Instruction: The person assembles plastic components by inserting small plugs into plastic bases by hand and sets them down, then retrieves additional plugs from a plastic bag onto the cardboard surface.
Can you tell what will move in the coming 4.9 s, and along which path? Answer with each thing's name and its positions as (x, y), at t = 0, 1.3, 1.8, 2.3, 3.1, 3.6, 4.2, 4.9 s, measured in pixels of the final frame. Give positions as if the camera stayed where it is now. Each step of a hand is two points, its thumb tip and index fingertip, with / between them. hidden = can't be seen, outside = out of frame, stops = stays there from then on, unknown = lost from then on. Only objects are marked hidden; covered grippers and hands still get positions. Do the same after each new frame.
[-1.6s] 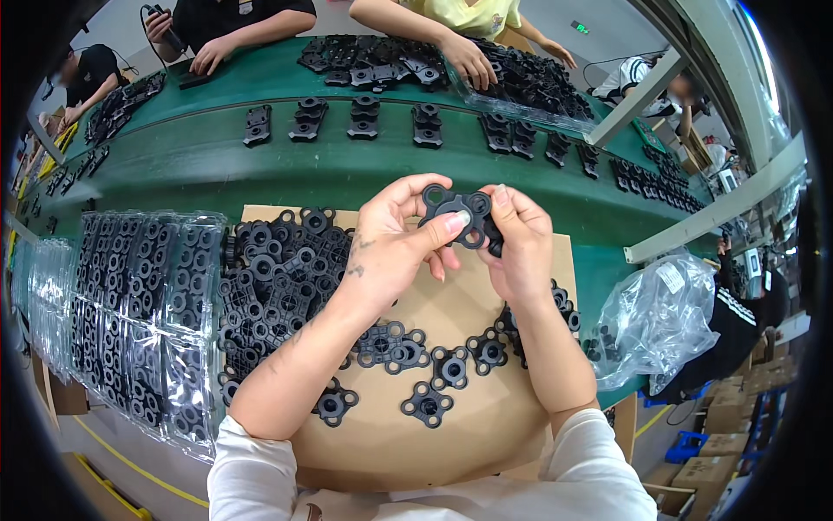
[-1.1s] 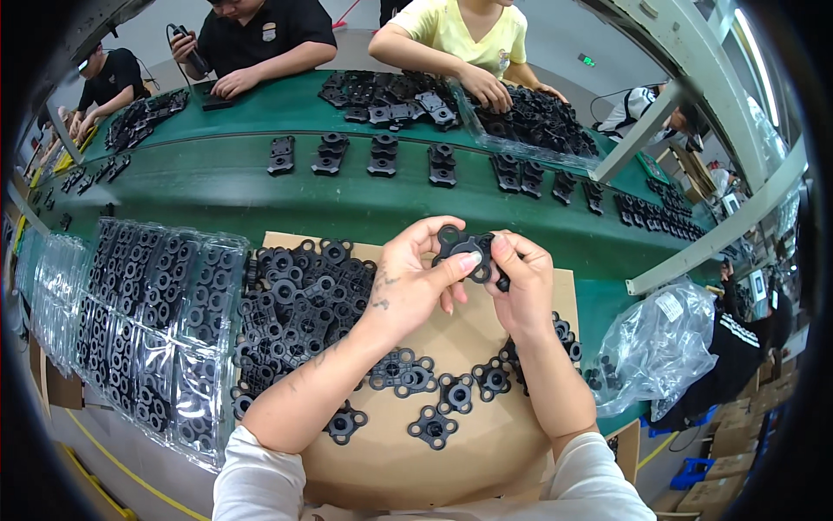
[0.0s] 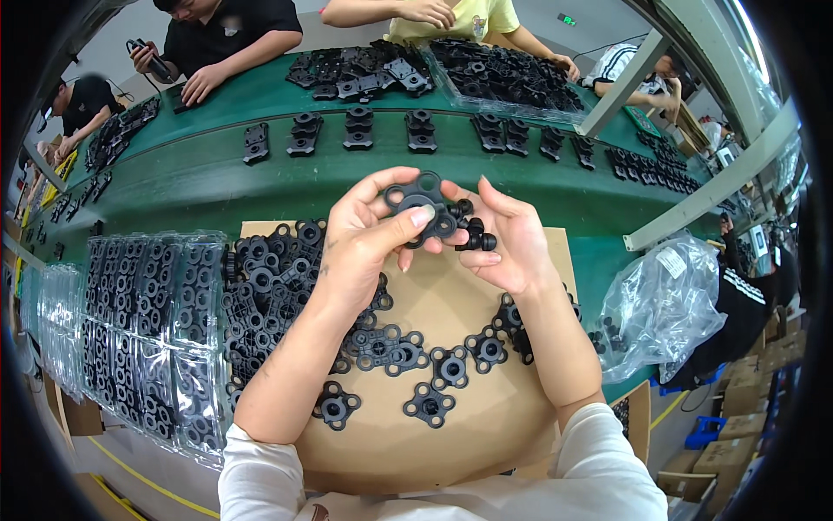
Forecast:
black four-hole plastic base: (420, 208) (443, 229) (444, 227) (435, 220) (440, 218) (443, 226) (431, 222) (415, 217)
handful of small black plugs: (472, 229) (487, 246) (485, 246) (481, 238) (489, 243) (495, 246) (546, 244) hidden
left hand: (422, 213)/(419, 176) (440, 228)/(432, 187) (444, 231)/(438, 195) (432, 219)/(426, 183) (437, 227)/(431, 188) (438, 231)/(430, 193) (402, 182)/(406, 164) (408, 207)/(413, 172)
right hand: (479, 186)/(453, 185) (473, 202)/(455, 200) (471, 201)/(460, 195) (466, 194)/(452, 188) (475, 199)/(457, 193) (475, 207)/(463, 198) (530, 192)/(513, 204) (470, 473)/(473, 466)

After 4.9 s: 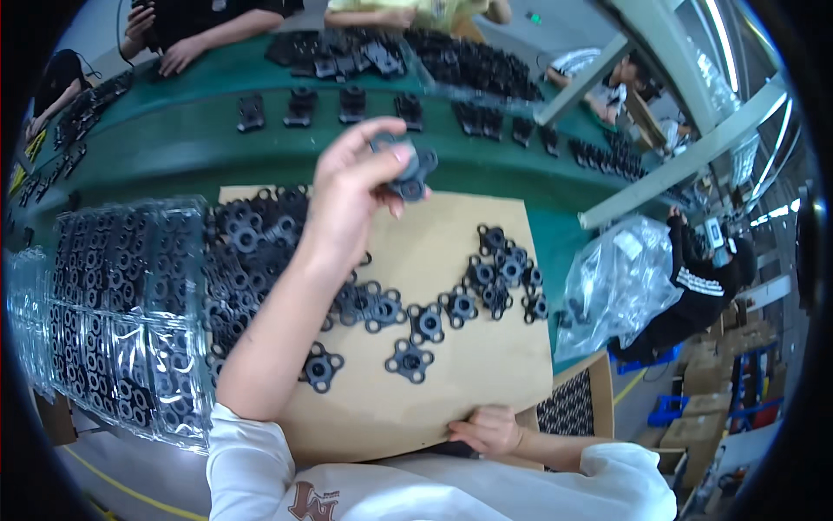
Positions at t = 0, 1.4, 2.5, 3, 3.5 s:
black four-hole plastic base: (405, 165) (450, 173) (439, 189) (421, 183) (425, 181)
left hand: (402, 154)/(404, 127) (441, 162)/(443, 139) (447, 193)/(443, 148) (434, 184)/(423, 146) (430, 187)/(417, 150)
right hand: (453, 431)/(455, 424) (472, 431)/(468, 426) (480, 138)/(459, 140) (463, 142)/(446, 155) (453, 154)/(440, 167)

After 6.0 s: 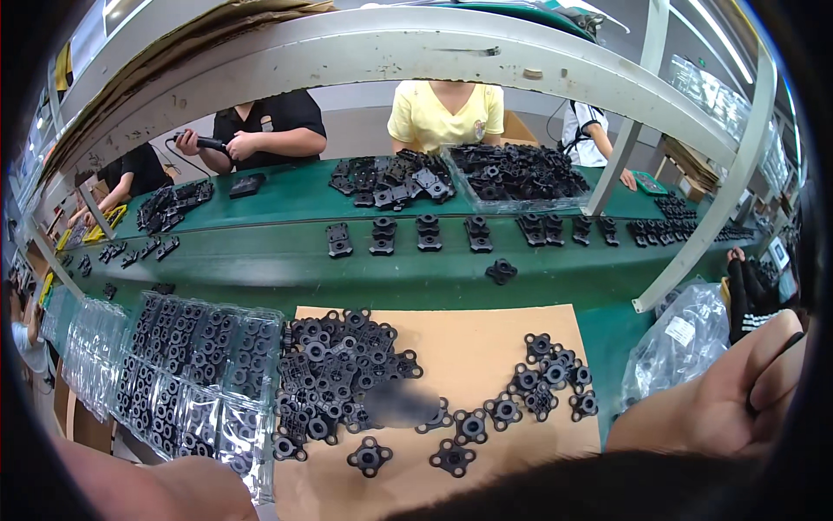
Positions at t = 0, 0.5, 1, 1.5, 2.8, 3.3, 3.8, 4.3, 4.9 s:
black four-hole plastic base: (578, 375) (578, 375) (578, 375) (575, 373) (431, 294) (447, 301) (448, 304) (447, 303) (427, 305)
handful of small black plugs: hidden (747, 417) (711, 430) hidden (479, 308) (487, 314) (484, 313) (483, 314) (479, 299)

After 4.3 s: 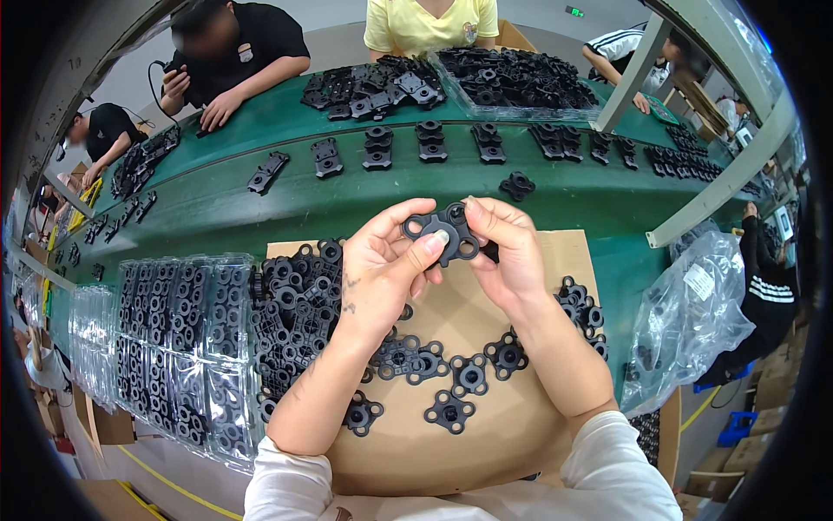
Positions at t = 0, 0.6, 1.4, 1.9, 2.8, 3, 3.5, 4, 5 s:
black four-hole plastic base: (442, 234) (417, 239) (430, 242) (430, 239) (431, 232) (431, 230) (436, 240) (421, 229) (437, 232)
handful of small black plugs: (489, 251) (483, 230) (482, 241) (481, 249) (478, 243) (482, 248) (479, 247) (475, 247) (479, 240)
left hand: (436, 243)/(427, 205) (429, 241)/(415, 194) (434, 243)/(426, 208) (434, 244)/(421, 202) (430, 242)/(420, 200) (428, 236)/(418, 198) (437, 247)/(427, 208) (420, 234)/(411, 201) (433, 240)/(419, 196)
right hand: (476, 205)/(456, 207) (482, 192)/(459, 187) (454, 213)/(443, 224) (463, 204)/(450, 218) (472, 197)/(448, 191) (472, 206)/(453, 200) (464, 212)/(452, 208) (467, 195)/(452, 202) (468, 205)/(451, 210)

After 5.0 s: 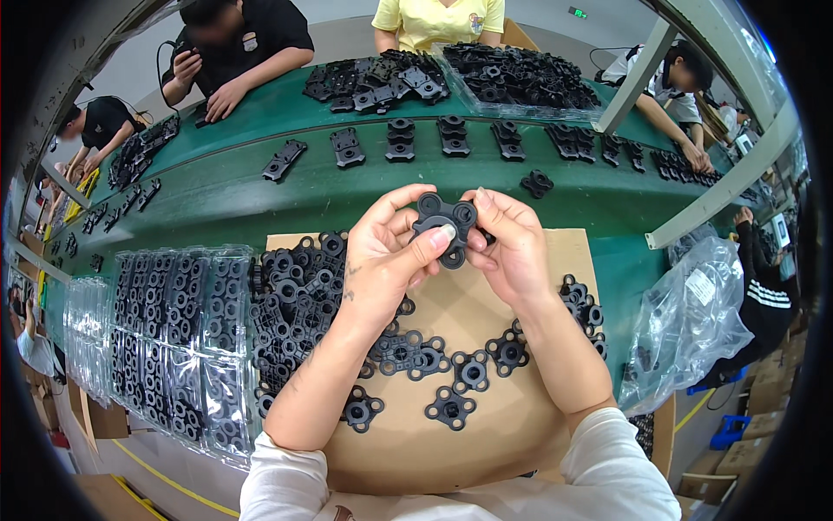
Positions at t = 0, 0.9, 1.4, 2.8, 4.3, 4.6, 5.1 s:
black four-hole plastic base: (444, 228) (467, 199) hidden hidden hidden hidden hidden
clear plastic bag of plugs: (683, 315) (683, 315) (683, 315) (698, 279) (684, 298) (692, 295) (695, 299)
left hand: (441, 235)/(427, 190) (429, 217)/(407, 183) (436, 225)/(437, 189) (686, 273)/(678, 282) (693, 321)/(689, 323) (696, 307)/(692, 307) (697, 279)/(690, 283)
right hand: (476, 201)/(459, 206) (496, 186)/(484, 179) (578, 284)/(564, 278) (669, 243)/(665, 263) (621, 285)/(624, 280) (646, 271)/(646, 267) (671, 281)/(669, 274)

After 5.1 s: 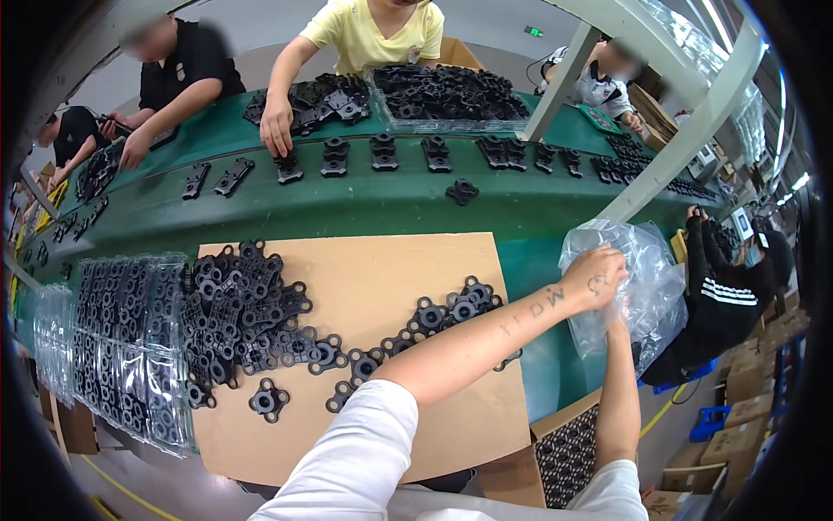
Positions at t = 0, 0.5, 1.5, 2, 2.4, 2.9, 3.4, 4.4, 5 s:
black four-hole plastic base: (429, 315) (429, 315) (429, 315) (429, 315) (429, 315) (429, 315) (429, 318) (316, 236) (332, 241)
clear plastic bag of plugs: (625, 293) (614, 289) (609, 301) (609, 304) (610, 312) (604, 318) stops
handful of small black plugs: hidden hidden (607, 327) (625, 339) (578, 215) (506, 213) (486, 240) (374, 253) (373, 262)
left hand: (619, 271)/(612, 276) (606, 259)/(598, 268) (580, 268)/(571, 274) (579, 306)/(569, 275) (573, 329)/(575, 292) (430, 317)/(426, 299) (421, 324)/(423, 303) (322, 242)/(326, 207) (338, 246)/(334, 217)
right hand: (602, 279)/(600, 273) (600, 272)/(596, 266) (599, 334)/(596, 319) (616, 326)/(611, 320) (574, 176)/(572, 175) (500, 178)/(491, 171) (482, 211)/(482, 198) (361, 212)/(347, 210) (356, 222)/(348, 227)

